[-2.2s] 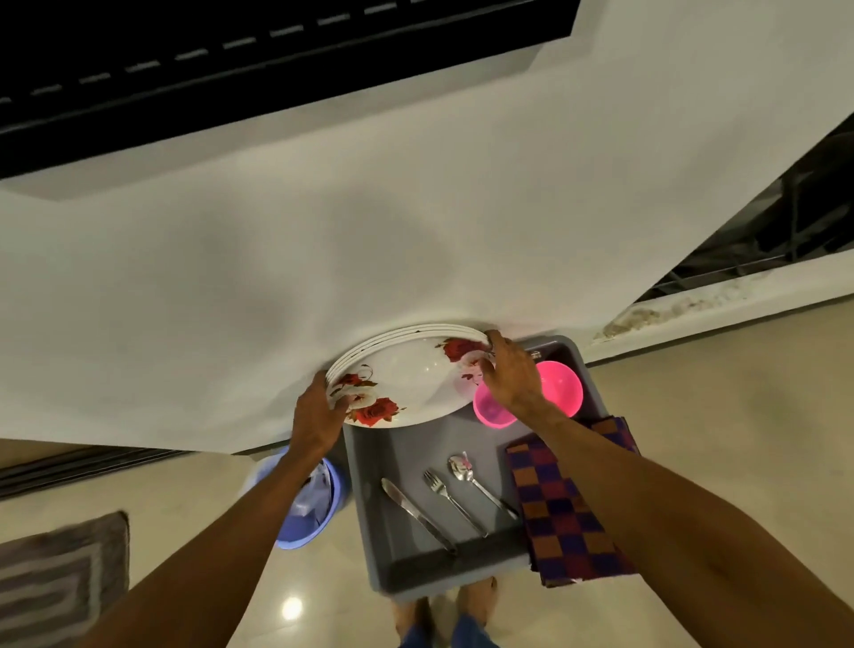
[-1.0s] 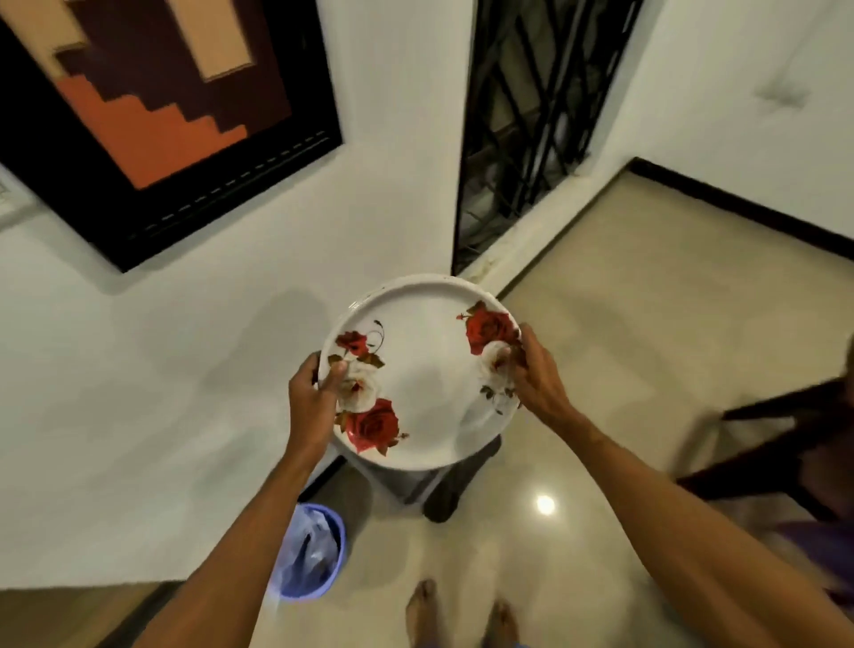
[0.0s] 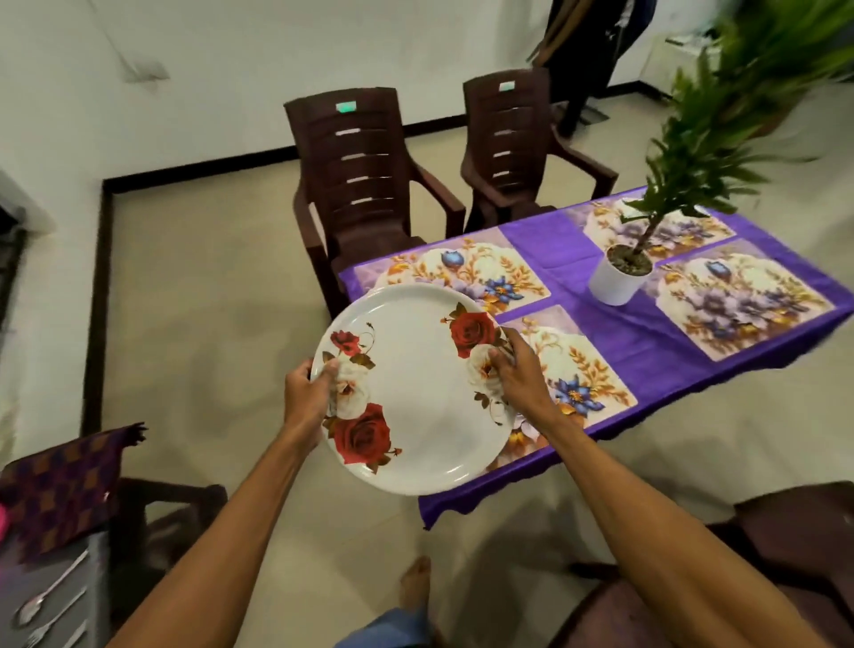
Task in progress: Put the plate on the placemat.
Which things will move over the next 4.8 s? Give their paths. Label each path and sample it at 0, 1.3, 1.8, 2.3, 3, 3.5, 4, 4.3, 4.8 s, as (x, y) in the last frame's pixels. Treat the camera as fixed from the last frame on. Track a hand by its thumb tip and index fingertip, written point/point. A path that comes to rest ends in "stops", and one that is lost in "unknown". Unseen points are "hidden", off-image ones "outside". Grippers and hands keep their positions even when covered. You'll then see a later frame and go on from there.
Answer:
white plate with roses: (414, 389) (505, 397) (510, 394) (513, 393) (513, 389) (486, 328) (450, 287) (446, 289) (444, 290)
left hand: (337, 361)/(340, 361) (451, 375)/(443, 377) (456, 376)/(447, 376) (461, 377)/(449, 378) (451, 371)/(445, 374) (437, 306)/(425, 299) (400, 286)/(395, 275) stops
right hand: (495, 348)/(490, 333) (557, 343)/(550, 331) (560, 338)/(553, 330) (560, 337)/(565, 332) (558, 333)/(563, 329) (548, 274)/(552, 276) (507, 251)/(501, 243) (504, 260)/(495, 247) (498, 266)/(494, 254)

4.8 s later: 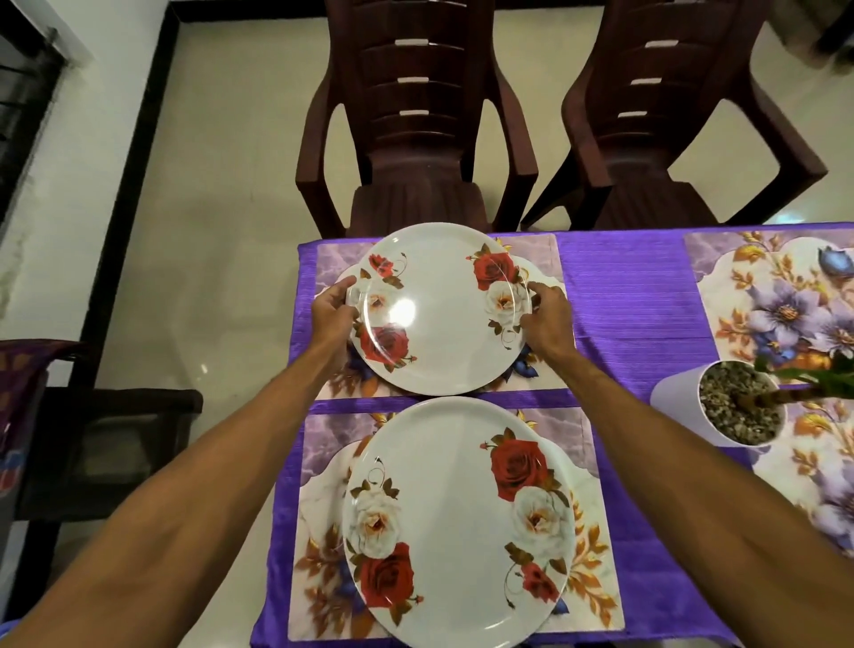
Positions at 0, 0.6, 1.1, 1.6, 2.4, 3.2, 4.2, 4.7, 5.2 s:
white plate with roses: (439, 310) (446, 316) (456, 331) stops
white plate with roses: (459, 524) (459, 524) (451, 493) (453, 493) (500, 489) (701, 506) outside outside outside
left hand: (359, 307)/(354, 282) (361, 356)/(353, 333) (364, 538)/(343, 507) (372, 546)/(357, 545) (420, 558)/(388, 537) (645, 578)/(626, 555) outside/(853, 505) (852, 516)/(828, 501) (841, 512)/(810, 495)
right hand: (519, 314)/(524, 290) (540, 358)/(537, 336) (543, 512)/(555, 479) (558, 530)/(572, 497) (617, 524)/(650, 509) outside outside outside outside

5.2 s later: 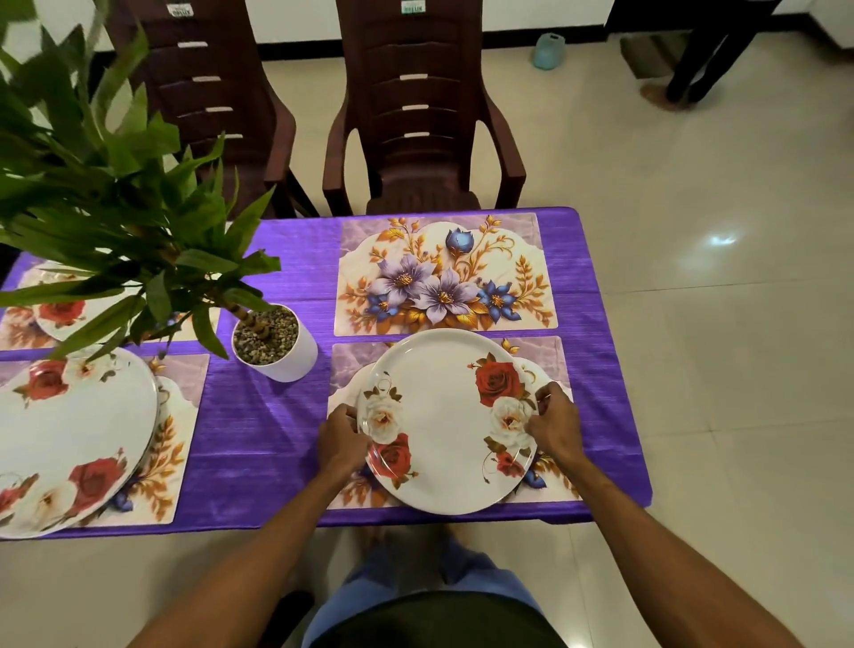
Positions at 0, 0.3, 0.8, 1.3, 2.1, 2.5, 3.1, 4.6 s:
white plate with roses: (67, 441) (67, 441) (67, 441) (67, 441) (65, 438) (42, 436) (96, 452) (436, 275)
left hand: (377, 429)/(361, 417) (377, 425)/(353, 407) (208, 416)/(197, 399) (10, 448)/outside outside outside outside (361, 285)/(349, 267)
right hand: (524, 417)/(538, 392) (511, 411)/(534, 385) (319, 405)/(320, 383) (129, 415)/(141, 392) (149, 407)/(157, 388) (128, 405)/(135, 383) (217, 419)/(208, 400) (517, 280)/(522, 260)

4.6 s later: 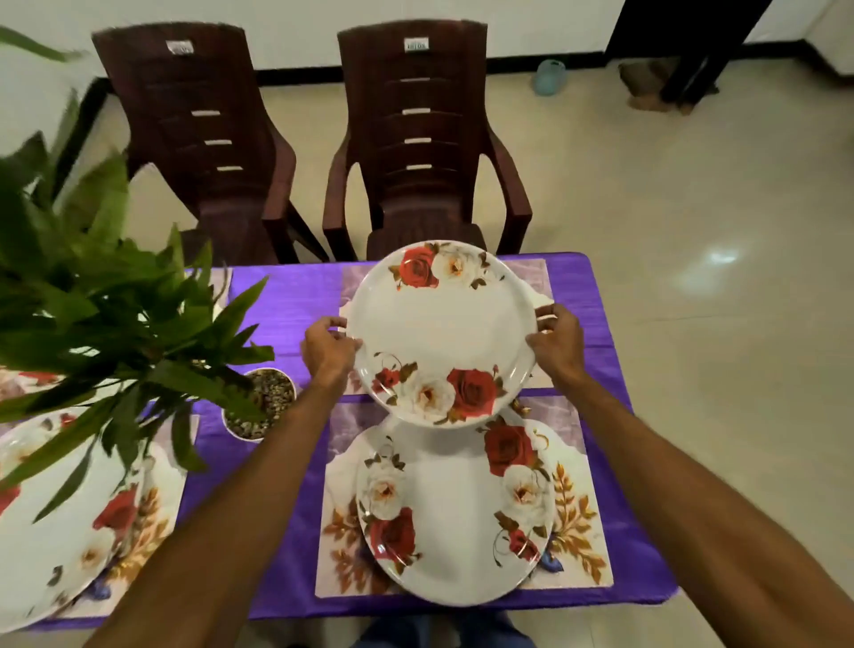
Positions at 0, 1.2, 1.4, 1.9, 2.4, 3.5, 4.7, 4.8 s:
white plate with roses: (442, 334) (445, 317) (446, 317) (448, 314) (446, 320) (446, 320) hidden hidden
left hand: (362, 346)/(349, 327) (382, 326)/(366, 316) (382, 327)/(366, 316) (385, 334)/(363, 319) (375, 417)/(362, 394) outside outside outside
right hand: (529, 342)/(534, 320) (516, 308)/(522, 287) (513, 307)/(522, 286) (514, 332)/(520, 306) (455, 410)/(458, 377) (26, 539)/(32, 508) outside outside

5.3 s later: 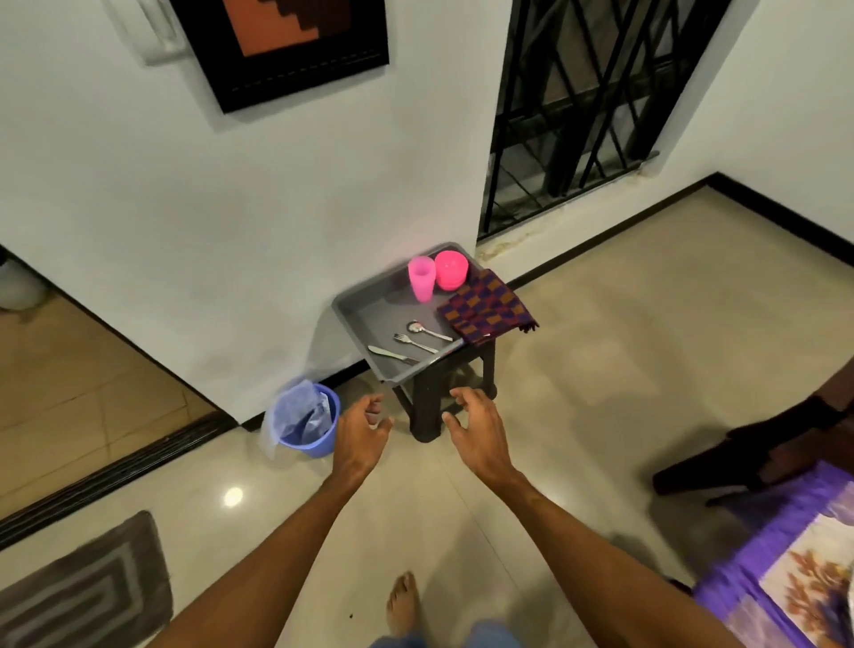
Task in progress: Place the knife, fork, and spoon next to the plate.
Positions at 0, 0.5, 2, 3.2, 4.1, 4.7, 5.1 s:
bunch of steel table knives: (391, 354) (391, 354) (375, 344) (479, 356) outside outside outside
left hand: (390, 422)/(383, 401) (366, 352)/(360, 337) (361, 330)/(361, 322) (482, 314)/(482, 325) outside outside outside
right hand: (444, 415)/(450, 393) (410, 344)/(414, 334) (388, 356)/(389, 345) (471, 342)/(477, 338) outside outside outside

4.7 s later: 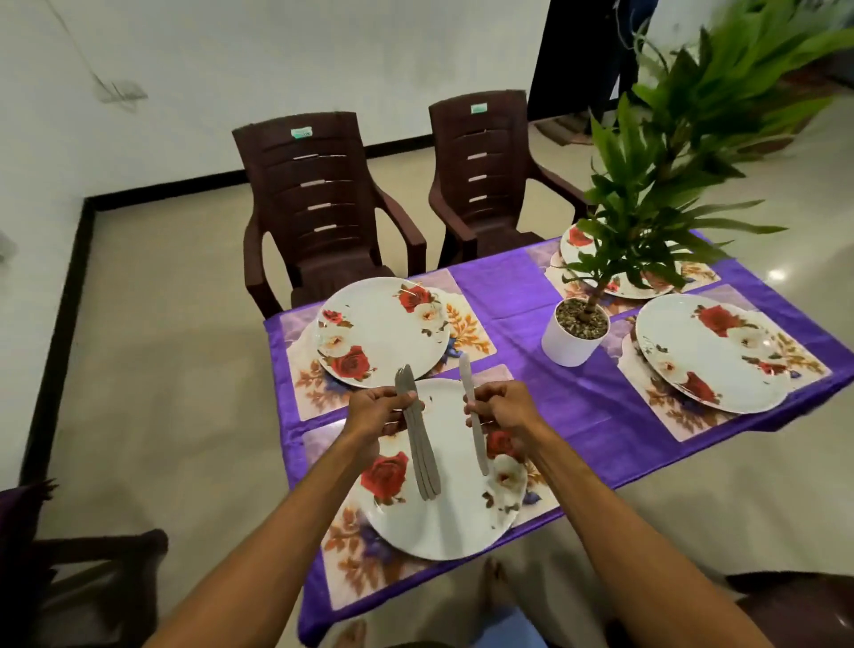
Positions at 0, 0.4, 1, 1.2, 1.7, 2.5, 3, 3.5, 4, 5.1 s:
bunch of steel table knives: (418, 433) (474, 435) (480, 443) (483, 439) (492, 413) (466, 347) (440, 333) (439, 333) (469, 341) (670, 368)
steel table knife: (474, 414) (541, 421) (529, 441) (528, 440) stops
steel table knife: hidden hidden hidden hidden hidden (483, 324) (459, 318) stops
left hand: (416, 396)/(416, 396) (470, 397)/(464, 398) (475, 408)/(471, 409) (477, 404)/(473, 403) (486, 378)/(482, 378) (463, 316)/(454, 323) (435, 305)/(428, 311) (433, 306)/(428, 311) (466, 313)/(462, 318) (666, 336)/(664, 334)
right hand: (472, 409)/(468, 405) (537, 422)/(540, 413) (523, 433)/(525, 432) (522, 431)/(525, 432) (507, 387)/(508, 394) (484, 331)/(488, 322) (457, 322)/(461, 314) (456, 317)/(458, 317) (484, 324)/(487, 325) (686, 356)/(683, 350)

